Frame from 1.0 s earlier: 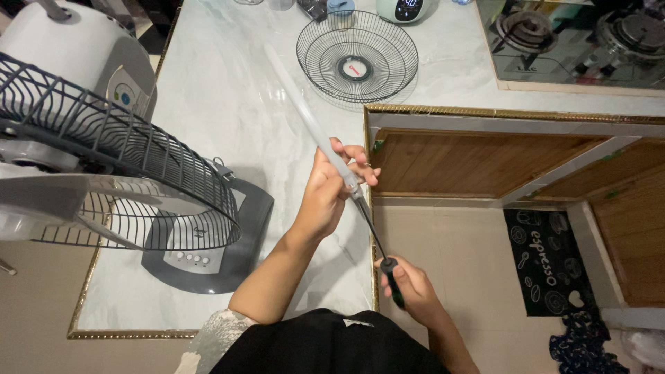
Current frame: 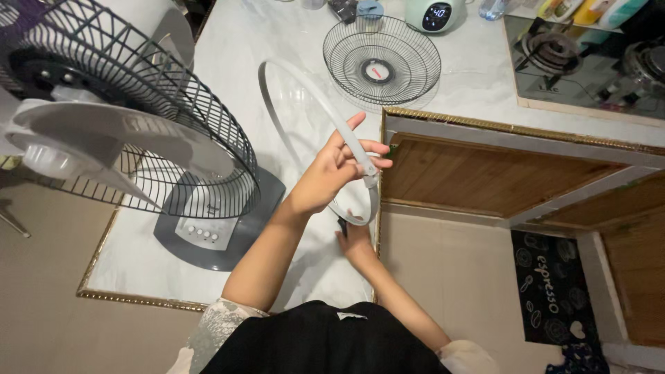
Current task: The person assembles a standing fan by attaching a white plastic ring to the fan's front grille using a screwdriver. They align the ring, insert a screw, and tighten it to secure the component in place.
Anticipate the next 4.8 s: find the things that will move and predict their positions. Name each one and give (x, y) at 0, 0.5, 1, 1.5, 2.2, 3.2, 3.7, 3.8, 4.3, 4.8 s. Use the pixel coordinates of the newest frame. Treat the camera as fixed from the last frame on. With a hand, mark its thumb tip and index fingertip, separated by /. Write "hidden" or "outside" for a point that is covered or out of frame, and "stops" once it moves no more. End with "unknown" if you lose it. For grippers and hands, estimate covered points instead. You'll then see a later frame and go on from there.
white plastic ring: (317, 140) (328, 143) (390, 132) (426, 185) (185, 147) (122, 74) (124, 75) (114, 74) (98, 68) (85, 68)
left hand: (357, 168)/(360, 114) (385, 180)/(386, 127) (294, 186)/(269, 164) (280, 216)/(274, 187) (29, 237)/(29, 205) outside outside outside outside outside
right hand: (341, 231)/(349, 215) (380, 199)/(380, 186) (463, 216)/(460, 198) (509, 300)/(523, 276) (326, 274)/(348, 245) (260, 186)/(289, 170) (272, 193)/(291, 177) (270, 190)/(286, 173) (259, 187)/(278, 170) (254, 192)/(268, 181)

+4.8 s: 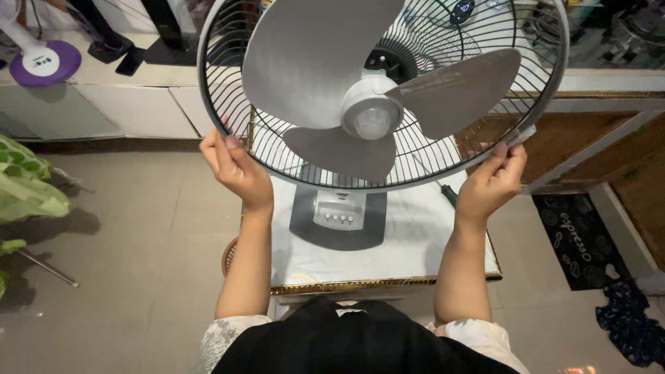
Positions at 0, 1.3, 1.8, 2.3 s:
white plastic ring: (382, 62) (369, 70) (373, 58) (392, 49)
left hand: (228, 139)/(225, 118) outside outside (203, 86)/(192, 41)
right hand: (500, 145)/(502, 137) outside outside (544, 17)/outside

